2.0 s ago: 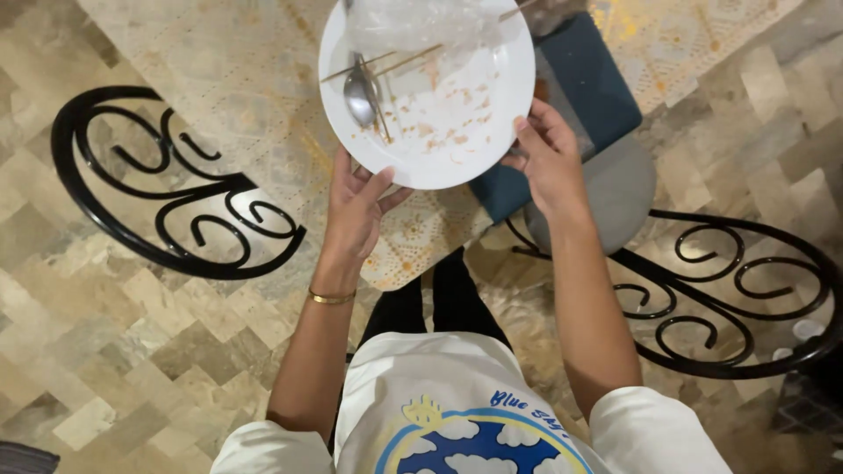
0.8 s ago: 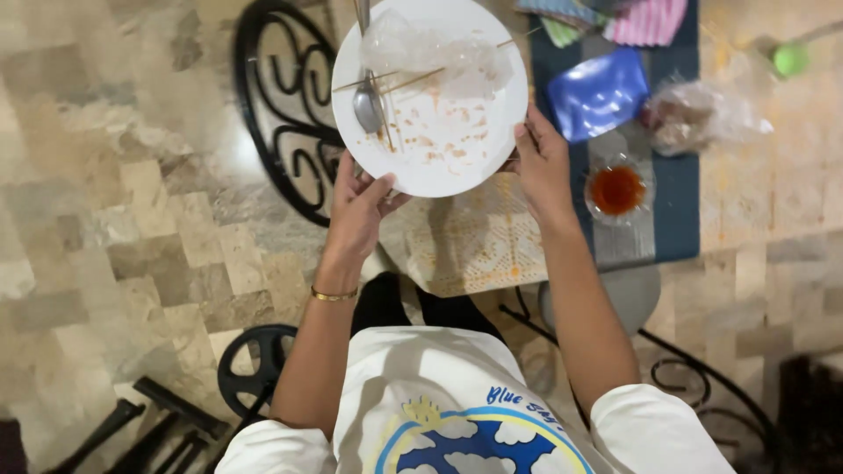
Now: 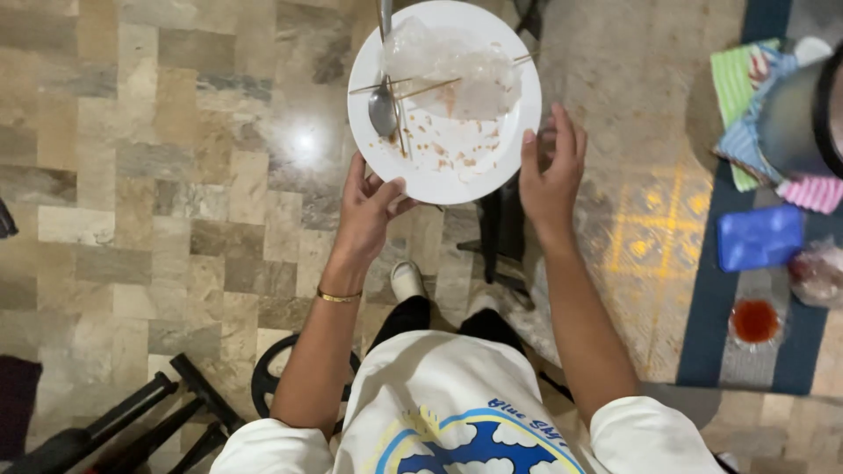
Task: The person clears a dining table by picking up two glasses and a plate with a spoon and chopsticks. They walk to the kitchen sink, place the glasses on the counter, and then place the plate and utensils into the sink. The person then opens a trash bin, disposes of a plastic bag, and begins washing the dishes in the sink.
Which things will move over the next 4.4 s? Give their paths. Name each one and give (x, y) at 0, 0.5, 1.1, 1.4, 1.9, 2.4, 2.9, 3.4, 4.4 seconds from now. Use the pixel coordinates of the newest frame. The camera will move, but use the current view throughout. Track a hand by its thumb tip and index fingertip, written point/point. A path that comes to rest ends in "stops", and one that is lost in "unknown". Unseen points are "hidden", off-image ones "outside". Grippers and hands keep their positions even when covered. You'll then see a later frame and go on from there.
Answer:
white plate with food crumbs: (444, 103) (320, 40) outside outside outside outside outside outside outside
metal spoon: (383, 90) outside outside hidden hidden hidden hidden hidden hidden
clear plastic bag: (452, 72) (319, 10) outside outside outside outside outside outside outside
wooden skewers: (408, 95) (277, 38) outside outside outside outside outside outside outside
left hand: (400, 185)/(378, 145) (308, 136)/(278, 103) outside outside outside outside outside outside outside
right hand: (525, 133)/(555, 106) (342, 109)/(346, 56) outside outside outside outside outside outside outside

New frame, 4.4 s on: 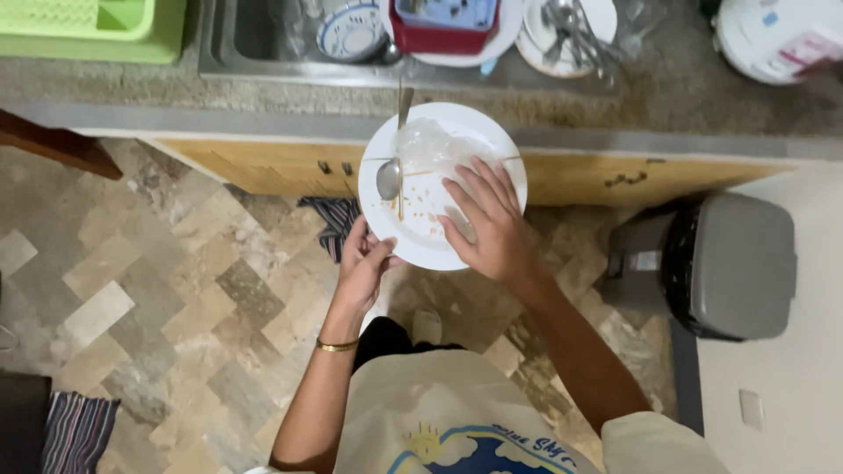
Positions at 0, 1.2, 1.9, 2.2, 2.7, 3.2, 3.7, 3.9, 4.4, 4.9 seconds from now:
white plate with food crumbs: (443, 186) outside outside stops
metal spoon: (394, 158) outside outside stops
clear plastic bag: (441, 150) outside outside outside outside outside outside outside (608, 93) (687, 201)
wooden skewers: (408, 176) outside outside outside outside outside outside outside (585, 90) (663, 203)
left hand: (391, 243)/(381, 213) (387, 14)/outside outside outside outside outside outside outside (608, 84)/(601, 92) (687, 208)/(675, 208)
right hand: (438, 217)/(441, 182) outside (473, 5)/outside (478, 9)/outside outside (519, 6)/outside outside outside (627, 127)/(620, 107) (705, 226)/(699, 214)

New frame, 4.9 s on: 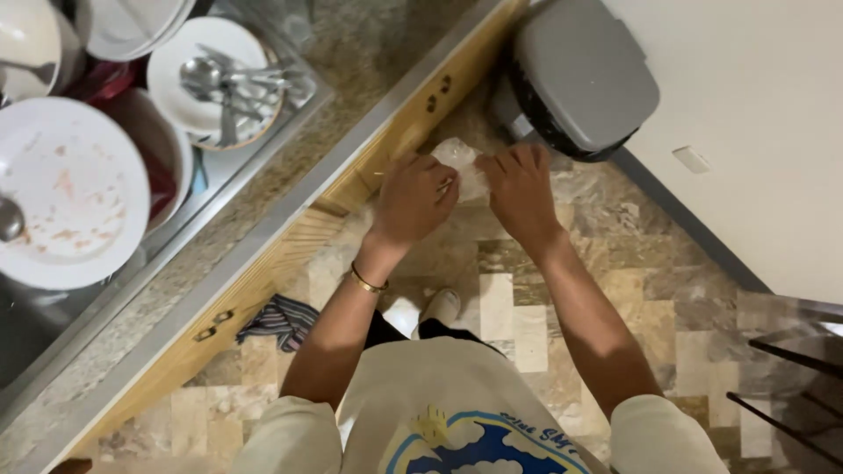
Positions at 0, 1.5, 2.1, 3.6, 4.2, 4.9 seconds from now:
clear plastic bag: (458, 166) (654, 48) (650, 42) hidden outside hidden
left hand: (459, 183)/(454, 182) (651, 61)/(641, 61) (655, 45)/(644, 48) (627, 47)/(622, 36) (644, 30)/(631, 12) outside
right hand: (493, 169)/(479, 162) (661, 69)/(659, 66) (647, 85)/(650, 74) (590, 91)/(598, 73) (626, 51)/(637, 16) (548, 24)/outside

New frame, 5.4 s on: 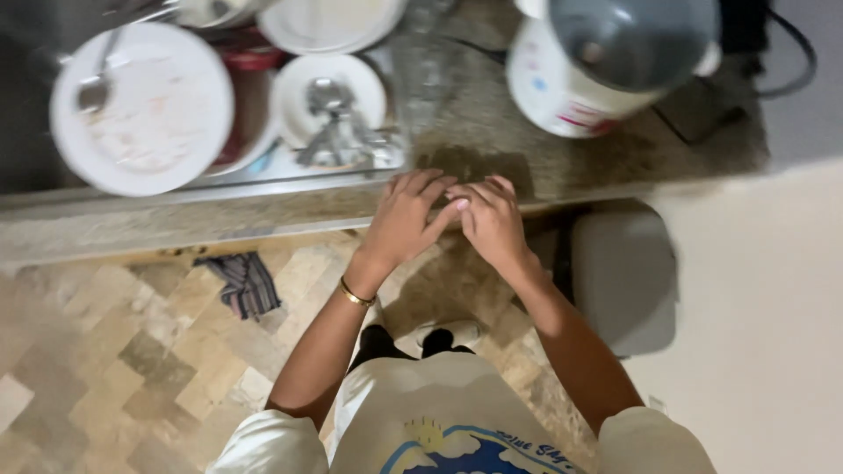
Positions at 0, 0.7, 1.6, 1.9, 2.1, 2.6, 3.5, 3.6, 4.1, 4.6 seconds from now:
white plate with food crumbs: (142, 109) (142, 109) (142, 109) (164, 111) (159, 106) (92, 70) (93, 95) (113, 103) (202, 130) (214, 132)
metal spoon: (100, 75) (100, 75) (100, 75) (115, 72) (105, 63) outside (77, 50) (99, 60) (189, 111) (199, 111)
clear drinking glass: hidden hidden (32, 112) (32, 112) (32, 112) hidden hidden hidden hidden (50, 110)
left hand: (460, 205)/(455, 181) (197, 201)/(200, 172) (29, 67)/(39, 67) (46, 71)/(87, 92) (45, 74)/(77, 76) outside/(1, 32) outside/(6, 88) outside/(22, 110) outside/(12, 109) (63, 134)/(60, 109)
right hand: (459, 202)/(449, 193) (233, 198)/(214, 187) (164, 44)/(161, 24) (197, 36)/(218, 43) (195, 30)/(217, 39) (174, 24)/(193, 35) (183, 144)/(196, 150) (196, 152)/(210, 157) (239, 167)/(248, 173) (252, 162)/(259, 168)

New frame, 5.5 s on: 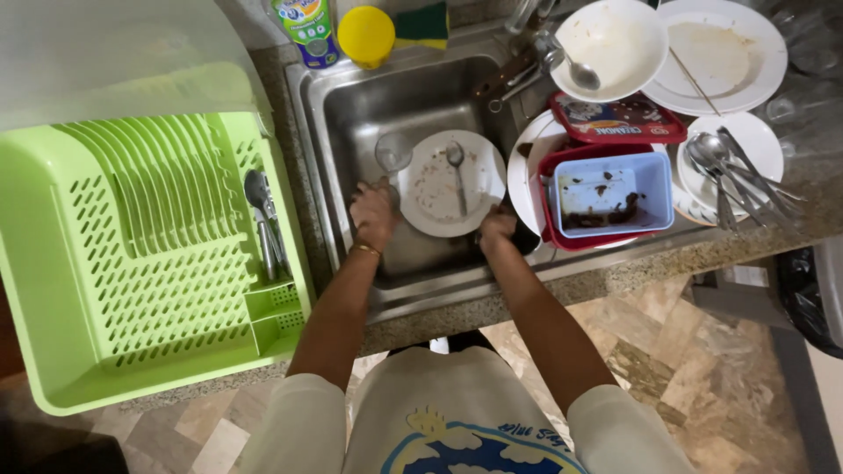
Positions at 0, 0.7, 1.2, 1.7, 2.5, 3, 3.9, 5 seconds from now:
metal spoon: (457, 170) (475, 184) stops
light blue plastic container: (611, 195) (611, 195) (605, 199) (609, 184) (431, 164) (434, 158) (436, 154) hidden
red plastic container: (602, 199) (602, 199) (602, 199) (602, 199) (602, 199) (602, 199) (584, 185) (442, 136)
metal fork and spoon: hidden hidden hidden hidden (607, 204) (607, 204) (566, 184) (425, 143)
left hand: (386, 207)/(379, 192) (446, 170)/(434, 157) (560, 193)/(545, 194) (556, 181)/(545, 178) (399, 185)/(394, 187) (431, 182)/(422, 193) (526, 182)/(512, 194) (407, 180)/(392, 176)
right hand: (496, 205)/(506, 207) (470, 196)/(469, 185) (653, 175)/(652, 167) (678, 173)/(674, 159) (495, 149)/(493, 133) (521, 154)/(524, 142) (531, 71)/(550, 65) (533, 69)/(550, 51)

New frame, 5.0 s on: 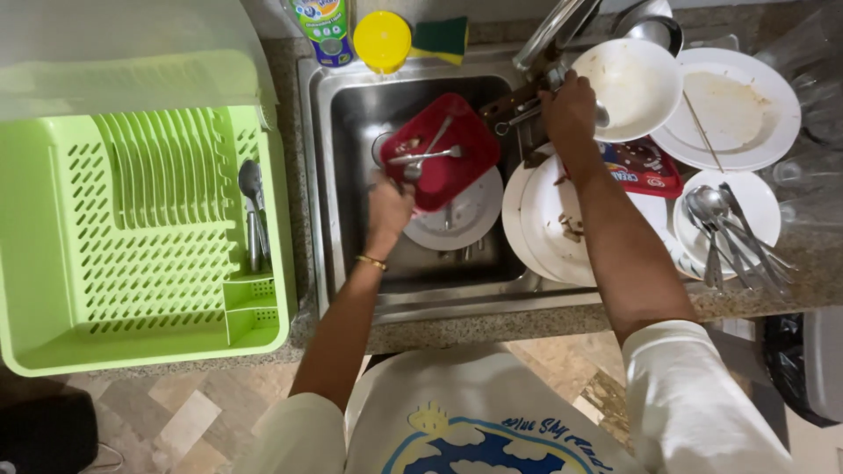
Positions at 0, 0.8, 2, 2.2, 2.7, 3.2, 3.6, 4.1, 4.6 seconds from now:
red plastic container: (440, 151) (442, 164) (453, 158) (460, 159) (460, 164) (456, 191) (456, 191) (456, 191) (451, 180)
white bowl: (624, 90) (624, 90) (621, 89) (615, 93) (650, 93) (541, 130) (442, 143) (426, 150) (418, 150)
metal spoon: hidden hidden (584, 97) (582, 99) (612, 92) (540, 123) (438, 134) (422, 144) (413, 144)
metal fork and spoon: (425, 154) (442, 148) hidden hidden hidden hidden hidden hidden hidden
left hand: (405, 186)/(391, 180) (437, 173)/(432, 172) (482, 120)/(491, 133) (478, 113)/(487, 139) (478, 127)/(485, 145) (473, 114)/(467, 126) (393, 141)/(397, 142) (382, 160)/(381, 159) (376, 164)/(376, 160)
right hand: (545, 95)/(565, 80) (545, 89)/(570, 95) (604, 111)/(636, 103) (643, 129)/(649, 127) (669, 138)/(676, 137) (576, 157)/(577, 152) (478, 162)/(483, 157) (478, 164)/(477, 155) (455, 207)/(450, 203)

